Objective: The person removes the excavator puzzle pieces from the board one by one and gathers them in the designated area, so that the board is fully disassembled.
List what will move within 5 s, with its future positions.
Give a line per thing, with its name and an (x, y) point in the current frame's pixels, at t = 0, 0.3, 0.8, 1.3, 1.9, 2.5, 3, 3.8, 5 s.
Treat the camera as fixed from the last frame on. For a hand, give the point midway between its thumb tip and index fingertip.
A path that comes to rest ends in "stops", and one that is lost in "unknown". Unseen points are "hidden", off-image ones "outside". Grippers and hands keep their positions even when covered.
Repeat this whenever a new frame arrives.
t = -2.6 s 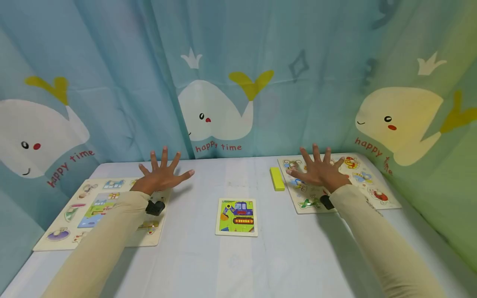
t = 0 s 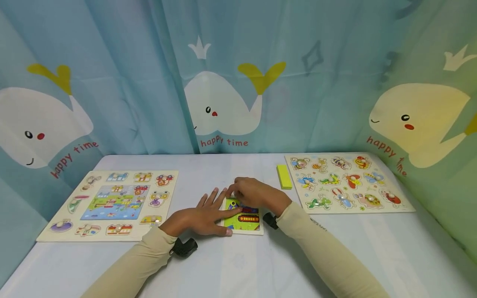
green jigsaw corner piece with excavator arm joint: (233, 204) (233, 204) (233, 203) (231, 202) (230, 200) (240, 195) (254, 198) (261, 202) hidden
right hand: (240, 197) (240, 200) (239, 202) (237, 200) (237, 199) (249, 189) (264, 192) (267, 197) (243, 199)

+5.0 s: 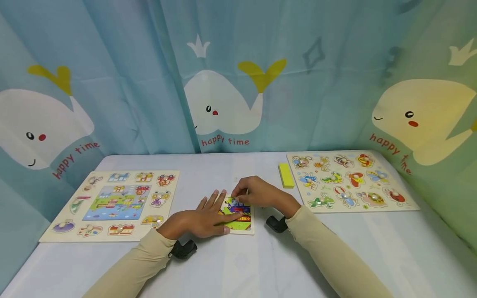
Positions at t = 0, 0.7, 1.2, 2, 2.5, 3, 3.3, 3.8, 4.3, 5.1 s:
green jigsaw edge piece with part of blue cab: (235, 203) (234, 201) (234, 200) (232, 200) (234, 199) (238, 197) (246, 199) (263, 197) (275, 200) (277, 203)
right hand: (244, 199) (241, 197) (239, 195) (239, 198) (242, 198) (247, 193) (255, 192) (271, 192) (281, 195) (284, 197)

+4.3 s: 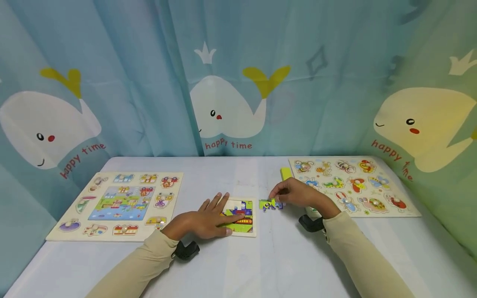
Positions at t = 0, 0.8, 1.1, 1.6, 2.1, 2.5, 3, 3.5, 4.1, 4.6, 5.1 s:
green jigsaw corner piece with blue cab window: (247, 205) (247, 205) (247, 205) (247, 205) (247, 205) (247, 205) (249, 205) (249, 205) (245, 203) (248, 199) (274, 197)
right hand: (282, 199) (285, 201) (286, 198) (278, 196) (268, 197) (259, 197) (258, 202) (256, 204) (253, 199) (256, 196) (282, 193)

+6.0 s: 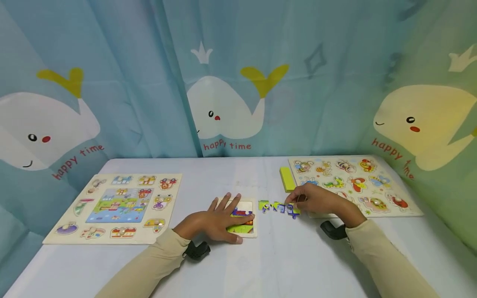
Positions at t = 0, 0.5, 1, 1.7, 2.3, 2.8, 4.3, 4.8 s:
right hand: (300, 206) (301, 205) (301, 203) (290, 199) (271, 201) (255, 204) (229, 203) (229, 207)

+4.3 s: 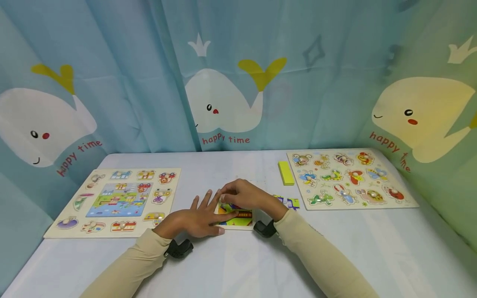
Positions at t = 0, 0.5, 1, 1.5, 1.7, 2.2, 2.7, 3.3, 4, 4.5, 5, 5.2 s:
green jigsaw piece with orange excavator arm: (224, 209) (225, 208) (223, 208) (226, 206) (229, 203) (240, 202) (255, 203) (264, 211) stops
right hand: (229, 198) (228, 201) (229, 205) (233, 198) (237, 198) (249, 196) (262, 199) (270, 206) (272, 208) (273, 206) (269, 202) (264, 200)

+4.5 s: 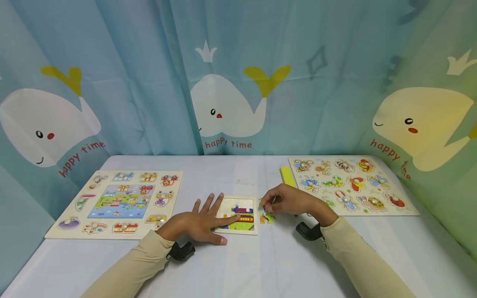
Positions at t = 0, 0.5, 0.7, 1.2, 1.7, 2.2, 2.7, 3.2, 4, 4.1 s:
right hand: (274, 210) (271, 206) (266, 204) (257, 205) (251, 203) (248, 203) (246, 202) (245, 204) (249, 200) (252, 200)

